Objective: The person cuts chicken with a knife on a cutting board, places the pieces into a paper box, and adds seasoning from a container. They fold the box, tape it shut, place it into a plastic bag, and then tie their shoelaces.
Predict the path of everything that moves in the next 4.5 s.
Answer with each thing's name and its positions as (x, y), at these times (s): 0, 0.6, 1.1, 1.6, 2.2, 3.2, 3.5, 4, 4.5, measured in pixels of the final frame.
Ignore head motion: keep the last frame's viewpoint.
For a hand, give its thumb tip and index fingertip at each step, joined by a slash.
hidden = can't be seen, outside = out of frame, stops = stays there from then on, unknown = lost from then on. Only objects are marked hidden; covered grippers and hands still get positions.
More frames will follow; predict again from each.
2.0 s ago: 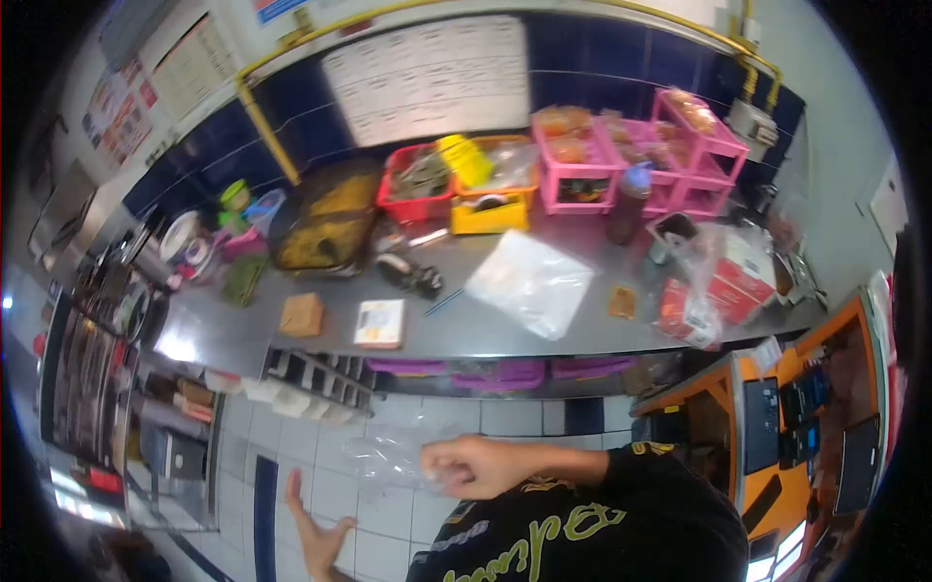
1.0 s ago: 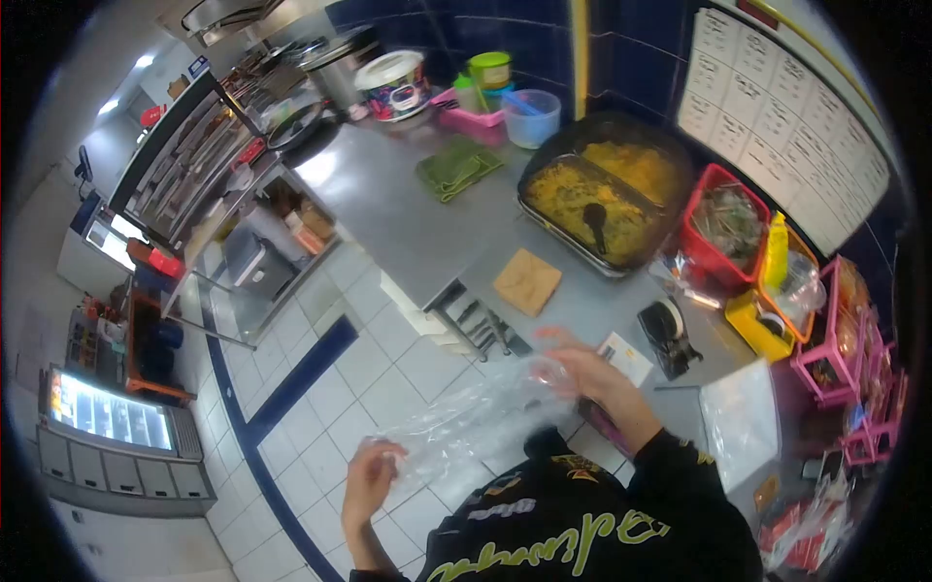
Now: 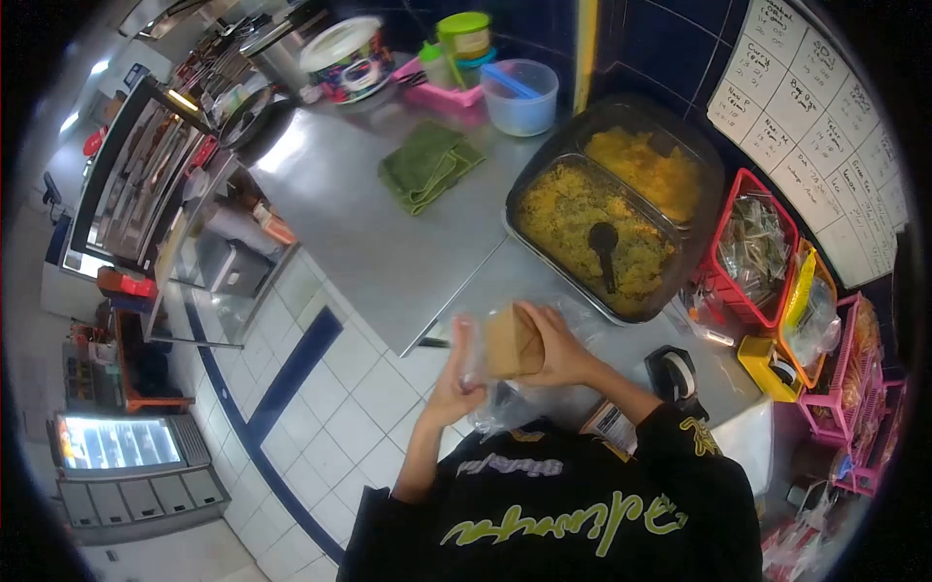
clear plastic bag: (521, 381) (520, 368) (536, 374) (534, 388) (588, 418) (538, 369) (586, 396) (567, 404) (593, 405)
brown paper food packet: (513, 342) (544, 373) (557, 379) hidden hidden hidden hidden hidden hidden
white printed paper box: (609, 426) (609, 426) (605, 437) (555, 367) (577, 417) (593, 358) (614, 387) (590, 415) (580, 384)
left hand: (481, 392)/(462, 323) (478, 404)/(458, 339) (486, 407)/(482, 347) (455, 408)/(467, 342) (518, 377)/(499, 299) (591, 341)/(599, 339) (563, 341)/(588, 349) (600, 376)/(599, 379) (584, 394)/(589, 380)
right hand: (515, 385)/(522, 299) (564, 396)/(537, 348) (629, 461)/(595, 415) (584, 408)/(568, 340) (603, 407)/(619, 386) (646, 434)/(689, 373) (621, 437)/(682, 390) (720, 338)/(722, 329) (677, 294)/(684, 290)

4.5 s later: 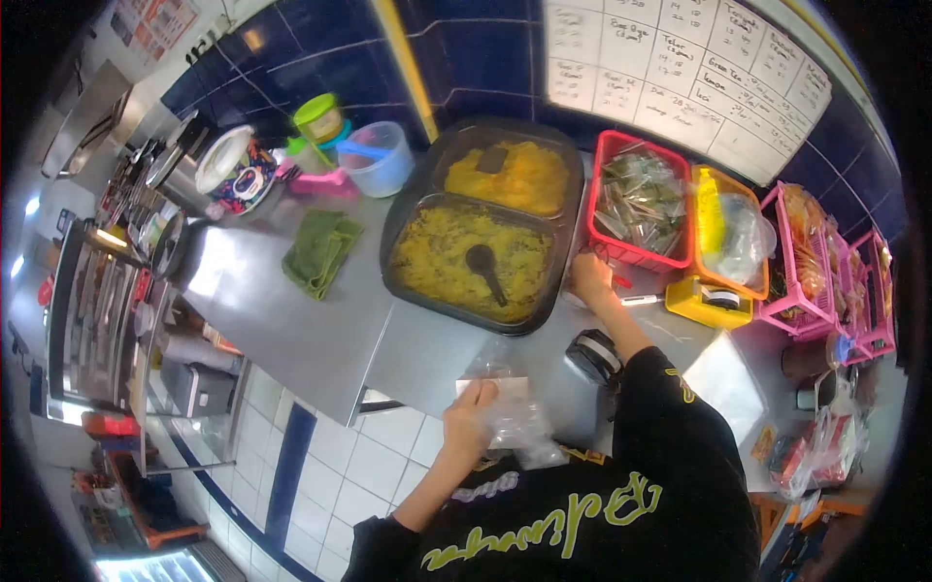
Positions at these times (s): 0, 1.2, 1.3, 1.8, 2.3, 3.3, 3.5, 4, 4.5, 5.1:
clear plastic bag: (507, 415) (494, 440) (494, 443) (501, 432) (456, 382) (498, 399) (491, 421) (650, 557) (795, 546) (839, 486)
white printed paper box: (495, 400) (500, 407) (494, 396) (495, 392) (496, 404) (501, 413) (499, 424) (648, 529) (788, 540) (827, 487)
left hand: (495, 408)/(492, 395) (489, 424)/(495, 406) (486, 420)/(492, 404) (486, 409)/(495, 396) (481, 394)/(478, 383) (482, 402)/(480, 385) (479, 401)/(480, 395) (654, 541)/(672, 533) (783, 508)/(807, 482) (794, 466)/(813, 454)
right hand: (573, 279)/(580, 273) (546, 358)/(544, 358) (526, 387)/(527, 385) (516, 397)/(515, 389) (489, 421)/(487, 419) (503, 393)/(502, 385) (515, 385)/(512, 386) (632, 525)/(669, 511) (788, 549)/(789, 548) (831, 489)/(831, 492)

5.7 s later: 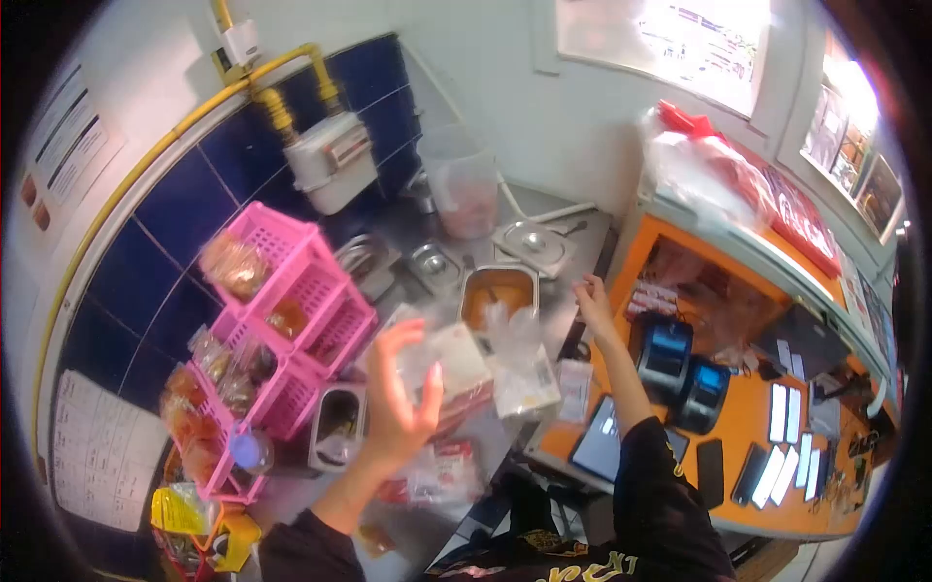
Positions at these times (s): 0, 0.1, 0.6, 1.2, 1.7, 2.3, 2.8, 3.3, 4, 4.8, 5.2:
steel pan lid: (530, 243) (530, 243) (569, 227) (569, 230) (554, 218) (554, 218) (554, 218) (554, 218) (554, 218) hidden hidden
steel pan lid: (434, 266) (434, 266) (434, 266) (444, 270) (548, 209) (568, 232) (568, 232) (568, 232) (568, 232) hidden hidden
steel pan of orange sauce: (498, 298) (498, 298) (498, 298) (498, 298) (502, 305) (465, 286) (436, 268) (430, 263) (401, 249) hidden hidden
dark-handled sauce ladle: (491, 297) (491, 297) (491, 297) (491, 297) (501, 312) (463, 291) (432, 264) (426, 259) hidden hidden hidden
small lidded steel pan: (364, 260) (364, 260) (364, 260) (364, 260) (364, 260) (364, 260) (358, 253) (352, 244) (335, 220) hidden hidden
dark brown stool: hidden hidden hidden hidden hidden hidden hidden hidden hidden (614, 525) (612, 552)
left hand: (433, 368)/(417, 332) (458, 293)/(444, 265) (427, 272)/(421, 270) (431, 263)/(434, 260) (548, 207)/(546, 205) (451, 208)/(454, 202) (374, 271)/(371, 268) (370, 260)/(368, 261) (386, 225)/(388, 217) outside/(479, 581) outside
right hand: (567, 286)/(581, 275) (572, 260)/(579, 268) (592, 239)/(597, 247) (593, 238)/(594, 244) (537, 305)/(538, 313) (501, 292)/(498, 286) (464, 282)/(466, 279) (452, 279)/(454, 275) (438, 284)/(439, 281) (579, 536)/(594, 513) (589, 533)/(607, 515)

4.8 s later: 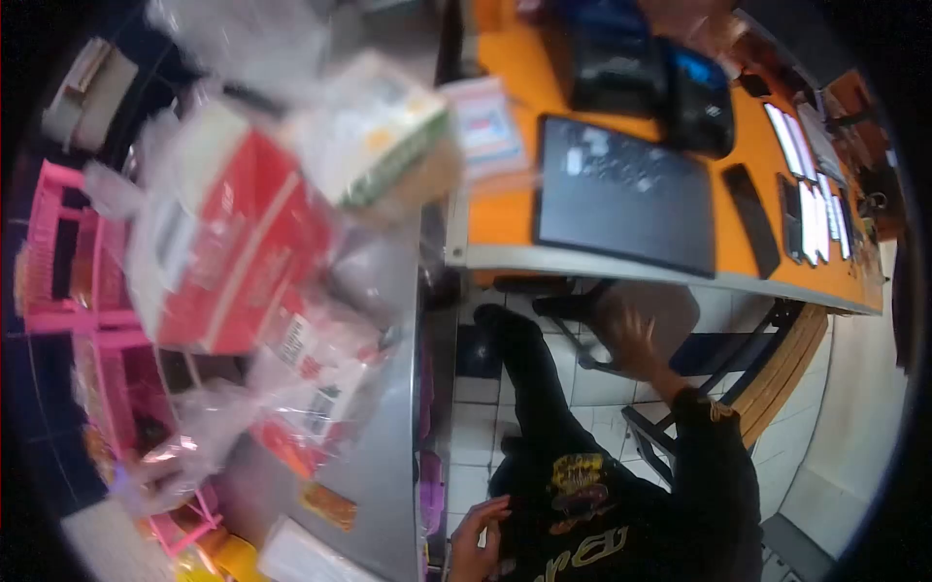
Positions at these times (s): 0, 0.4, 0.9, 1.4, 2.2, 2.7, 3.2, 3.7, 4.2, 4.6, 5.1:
dark brown stool: (633, 323) (633, 356) hidden hidden hidden hidden hidden hidden hidden hidden hidden
black shoelace: hidden hidden hidden hidden hidden hidden (533, 474) (545, 487) (557, 490) (543, 480) (532, 490)
left hand: (501, 521)/(502, 505) (509, 490)/(508, 481) (532, 441)/(532, 434) (562, 425)/(559, 417) (521, 568)/(508, 569) (530, 493)/(521, 491) (550, 486)/(543, 484) (552, 480)/(548, 481) (555, 486)/(554, 483) (541, 484)/(543, 479) (533, 501)/(534, 495)
right hand: (605, 358)/(610, 319) (613, 346)/(624, 315) (595, 381)/(596, 370) (734, 257)/(717, 224) (727, 400)/(728, 392) (567, 497)/(548, 497) (537, 465)/(527, 469) (553, 479)/(550, 486) (553, 491)/(550, 493) (538, 485)/(534, 479) (531, 470)/(530, 472)

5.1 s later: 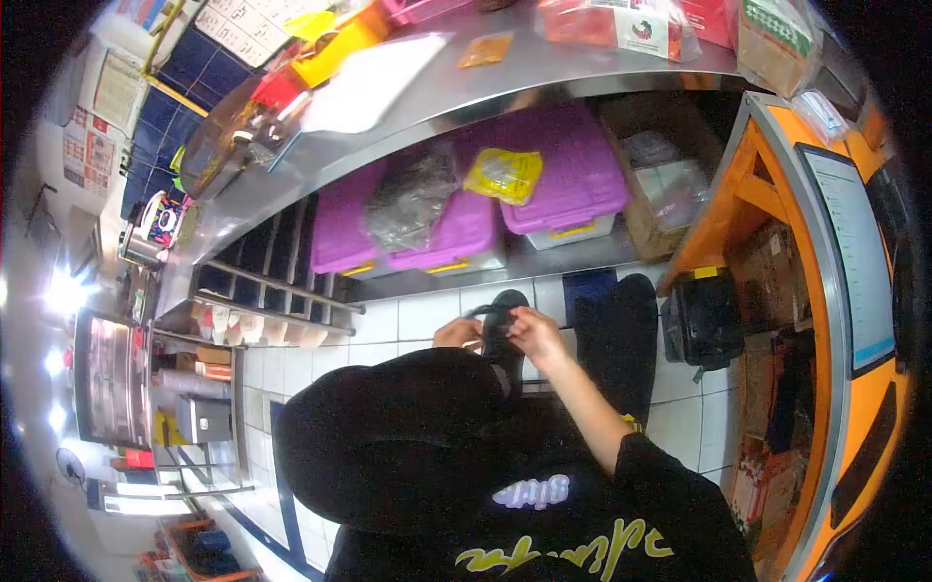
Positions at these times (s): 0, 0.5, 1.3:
black shoelace: (489, 317) (505, 340) (448, 343)
left hand: (473, 321)/(478, 325) (440, 330)/(444, 332) (388, 315)/(389, 310)
right hand: (519, 309)/(514, 311) (596, 293)/(590, 296) (504, 359)/(497, 348)

